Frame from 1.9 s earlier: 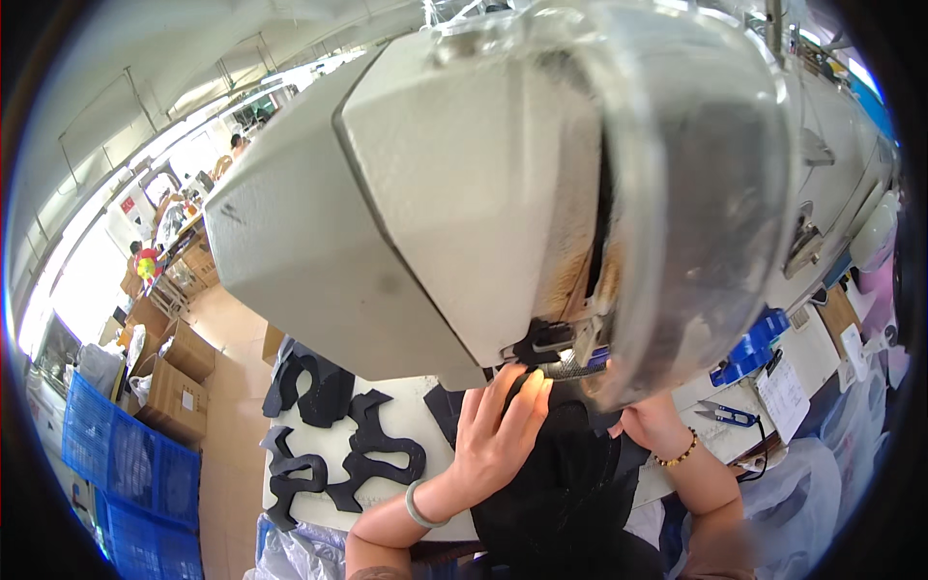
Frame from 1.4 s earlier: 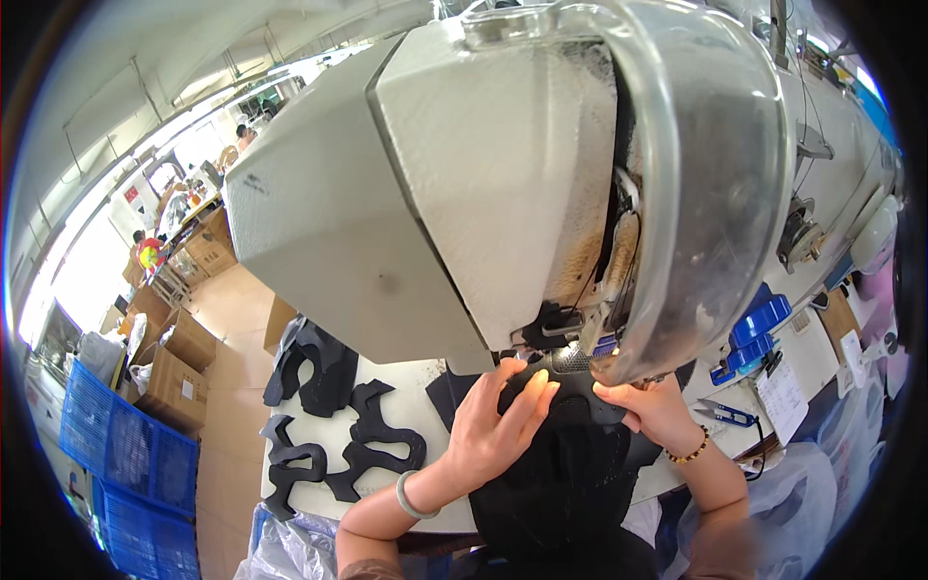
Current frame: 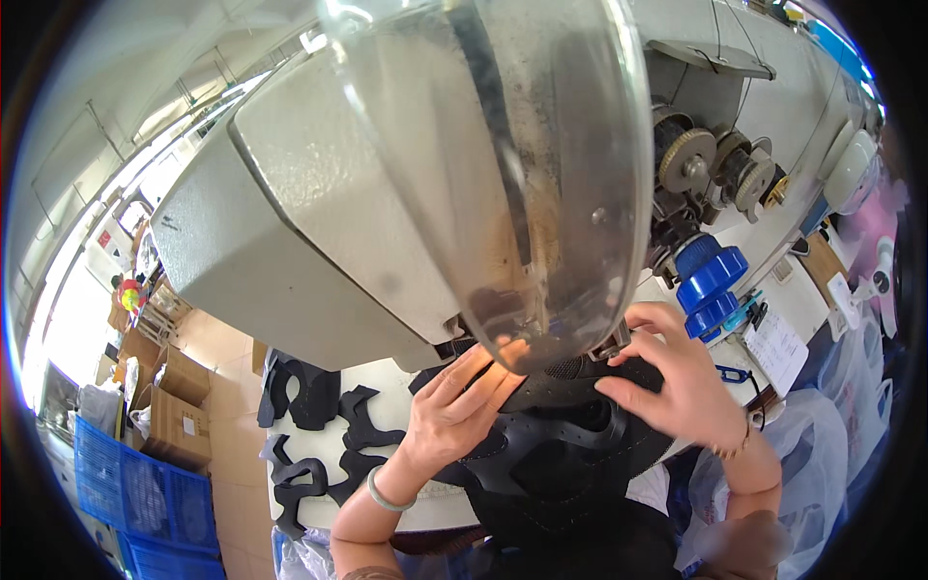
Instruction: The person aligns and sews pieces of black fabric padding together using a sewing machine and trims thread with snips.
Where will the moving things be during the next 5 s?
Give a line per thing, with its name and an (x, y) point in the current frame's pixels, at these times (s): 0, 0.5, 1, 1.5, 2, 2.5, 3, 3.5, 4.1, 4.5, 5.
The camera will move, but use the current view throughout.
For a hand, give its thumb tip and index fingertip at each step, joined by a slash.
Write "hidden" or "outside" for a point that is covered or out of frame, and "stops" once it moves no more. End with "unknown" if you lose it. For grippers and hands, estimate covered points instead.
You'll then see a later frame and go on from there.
black fabric shoe upper with mesh panels: (544, 399) (535, 386) (541, 387) (539, 388) (540, 391) (537, 396) (530, 402) (527, 398) (540, 371) (533, 360) (531, 380)
left hand: (493, 391)/(514, 370) (551, 423)/(548, 404) (591, 417)/(585, 418) (578, 428)/(549, 431) (498, 386)/(492, 415) (488, 378)/(484, 408) (476, 349)/(477, 372) (512, 390)/(503, 361) (499, 401)/(493, 369) (489, 386)/(501, 360) (494, 378)/(503, 361)
right hand: (614, 391)/(625, 366) (608, 389)/(617, 378) (608, 389)/(607, 363) (601, 396)/(593, 380) (604, 395)/(598, 379) (599, 399)/(591, 379) (587, 387)/(574, 337) (557, 400)/(556, 383) (524, 387)/(520, 368) (523, 371)/(521, 373) (528, 387)/(536, 418)

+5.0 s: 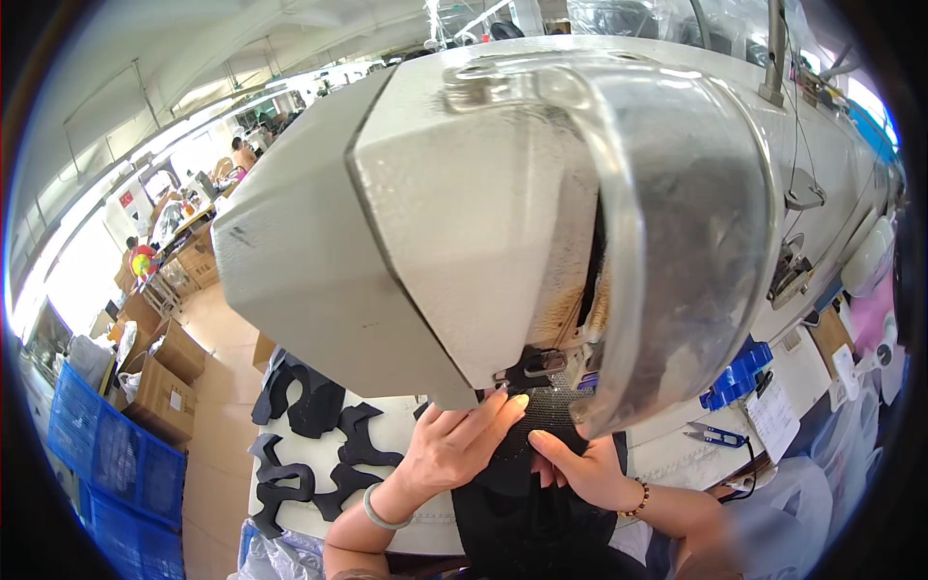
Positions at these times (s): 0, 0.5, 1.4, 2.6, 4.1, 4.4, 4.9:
black fabric shoe upper with mesh panels: (539, 428) (532, 432) (538, 442) (500, 458) (552, 453) (531, 445) (533, 436)
left hand: (503, 421)/(515, 407) (506, 426)/(517, 402) (491, 438)/(518, 409) (479, 429)/(514, 409) (521, 429)/(517, 398) (497, 441)/(526, 404) (512, 453)/(536, 444)
right hand: (537, 434)/(539, 464) (549, 429)/(549, 452) (521, 455)/(518, 463) (511, 457)/(514, 474) (565, 405)/(555, 410) (579, 396)/(572, 380) (616, 406)/(604, 412)

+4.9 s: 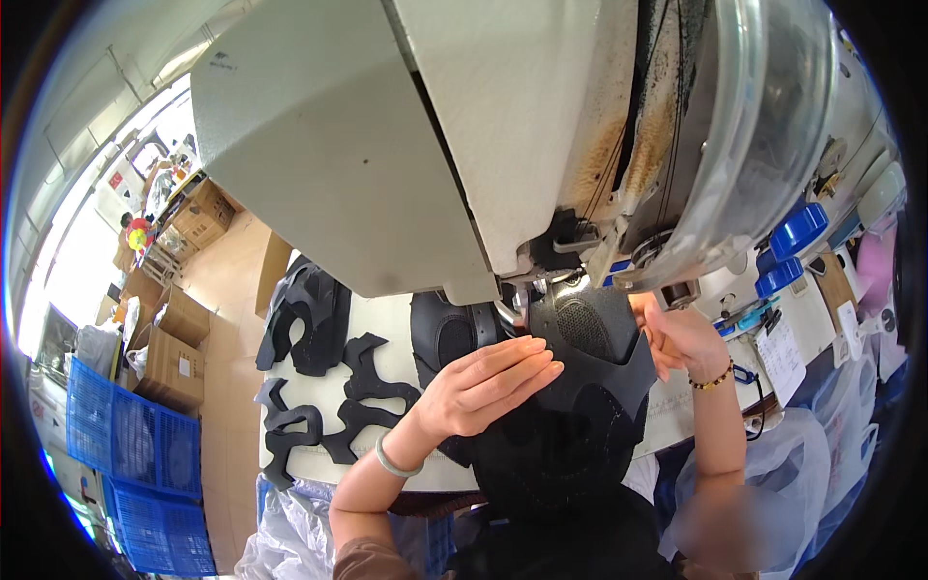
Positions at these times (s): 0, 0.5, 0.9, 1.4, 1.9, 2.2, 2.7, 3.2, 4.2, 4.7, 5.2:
black fabric shoe upper with mesh panels: (548, 355) (542, 357) (547, 342) (573, 352) (572, 351) (567, 357) (533, 340) (519, 322) (525, 315) (542, 313) (545, 298)
left hand: (527, 375)/(553, 363) (524, 381)/(547, 373) (542, 378)/(553, 374) (527, 345)/(549, 342) (518, 349)/(528, 329) (510, 350)/(524, 331) (495, 322)/(488, 311) (547, 358)/(553, 335) (535, 334)/(540, 322) (529, 327)/(525, 315) (518, 309)/(513, 293)
right hand: (633, 323)/(621, 330) (623, 331)/(630, 340) (618, 328)/(654, 331) (630, 297)/(612, 289) (620, 308)/(602, 316) (615, 321)/(603, 332) (593, 342)/(597, 365) (587, 341)/(589, 337) (627, 310)/(617, 283) (626, 363)/(608, 337) (628, 345)/(609, 321)

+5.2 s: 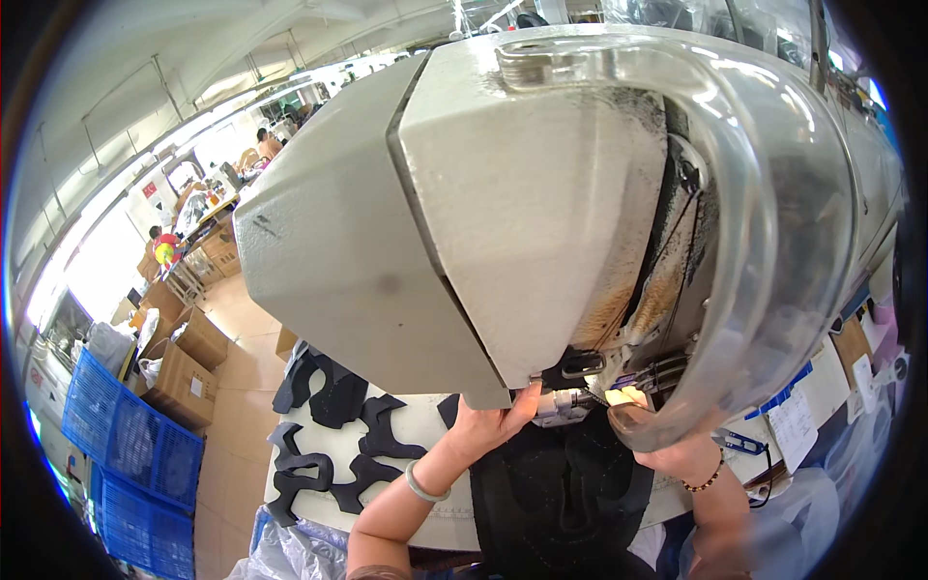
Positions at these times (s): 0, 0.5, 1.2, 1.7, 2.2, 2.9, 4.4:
black fabric shoe upper with mesh panels: (558, 386) (575, 399) (444, 395) (300, 316) (321, 388) stops
black fabric shoe upper with dashed markings: (563, 481) (563, 481) (563, 481) (563, 481) (551, 483) (523, 494) (579, 470)
left hand: (534, 388)/(530, 373) (535, 387)/(531, 374) (412, 278)/(403, 272) (289, 330)/(295, 338) (379, 375)/(371, 381) (447, 487)/(427, 458) (538, 426)/(572, 409)
right hand: (638, 424)/(621, 401) (635, 419)/(618, 410) (626, 366)/(631, 342) (627, 383)/(632, 367) (538, 490)/(568, 436) (513, 459)/(534, 461) (610, 402)/(597, 391)

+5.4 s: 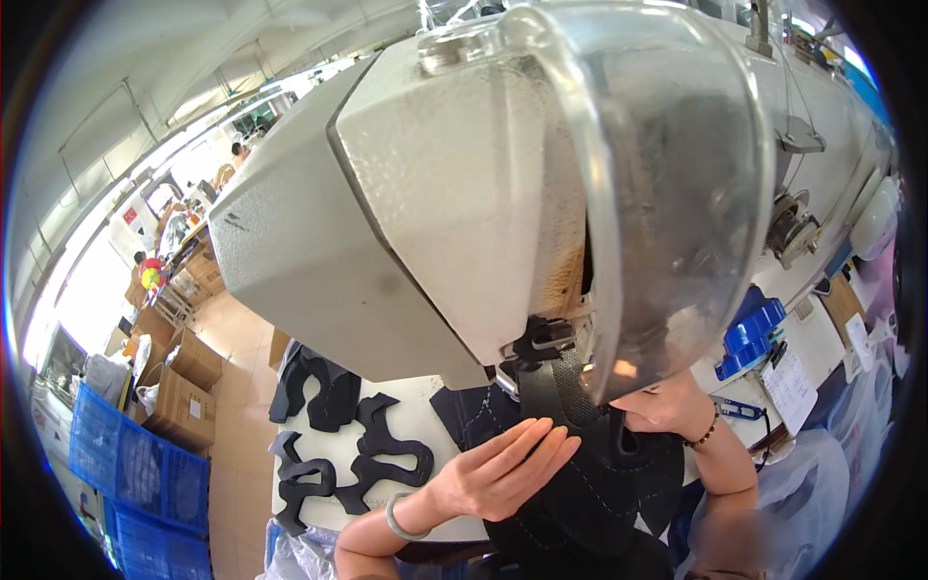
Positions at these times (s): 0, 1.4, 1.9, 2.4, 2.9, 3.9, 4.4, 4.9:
black fabric shoe upper with dashed markings: (573, 449) (563, 427) (563, 453) (559, 432) (560, 404) (558, 376) (557, 377) (554, 393)
left hand: (542, 449)/(568, 443) (478, 422)/(522, 407) (559, 434)/(545, 409) (562, 428)/(544, 398) (528, 416)/(536, 388) (511, 390)/(523, 367) (506, 391)/(514, 367) (521, 426)/(542, 380)
right hand: (626, 401)/(597, 394) (605, 384)/(601, 362) (624, 378)/(615, 345) (620, 382)/(616, 346) (612, 404)/(604, 386) (615, 407)/(594, 395) (555, 459)/(559, 400) (605, 387)/(581, 357)

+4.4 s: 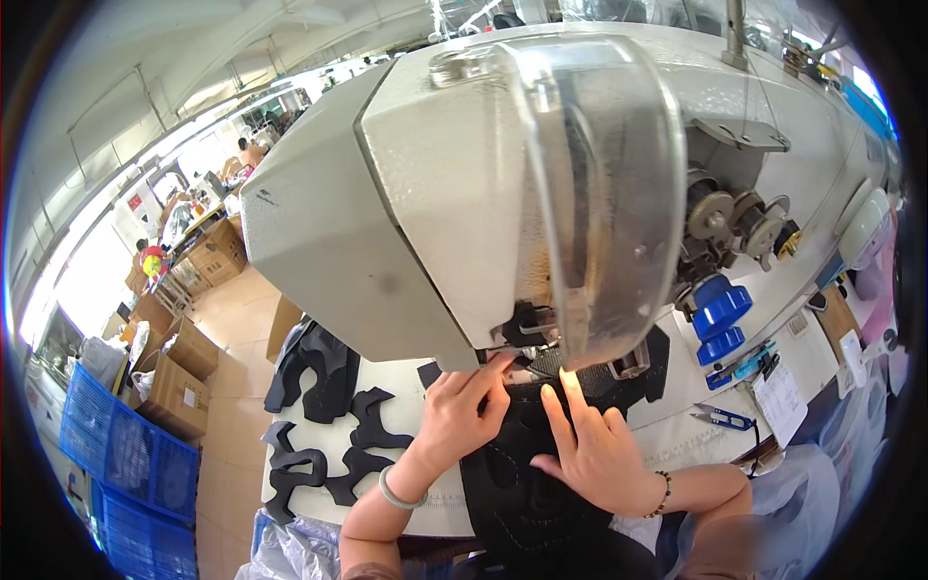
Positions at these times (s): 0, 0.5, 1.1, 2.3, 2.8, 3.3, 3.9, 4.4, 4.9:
black fabric shoe upper with dashed markings: (548, 371) (545, 387) (543, 393) (548, 401) (528, 396) (544, 415) (545, 419) (539, 423) (540, 416)
left hand: (498, 384)/(507, 360) (512, 419)/(533, 372) (514, 428)/(535, 378) (532, 402)/(540, 389) (517, 395)/(525, 391) (519, 394)/(534, 390) (509, 391)/(539, 386) (500, 400)/(536, 385) (498, 403)/(532, 383)
right hand: (544, 453)/(550, 393) (595, 384)/(572, 352) (597, 391)/(586, 376) (595, 400)/(592, 385) (588, 417)/(606, 358) (596, 392)/(585, 369) (576, 408)/(571, 404) (559, 413)/(550, 416) (554, 425)/(547, 429)

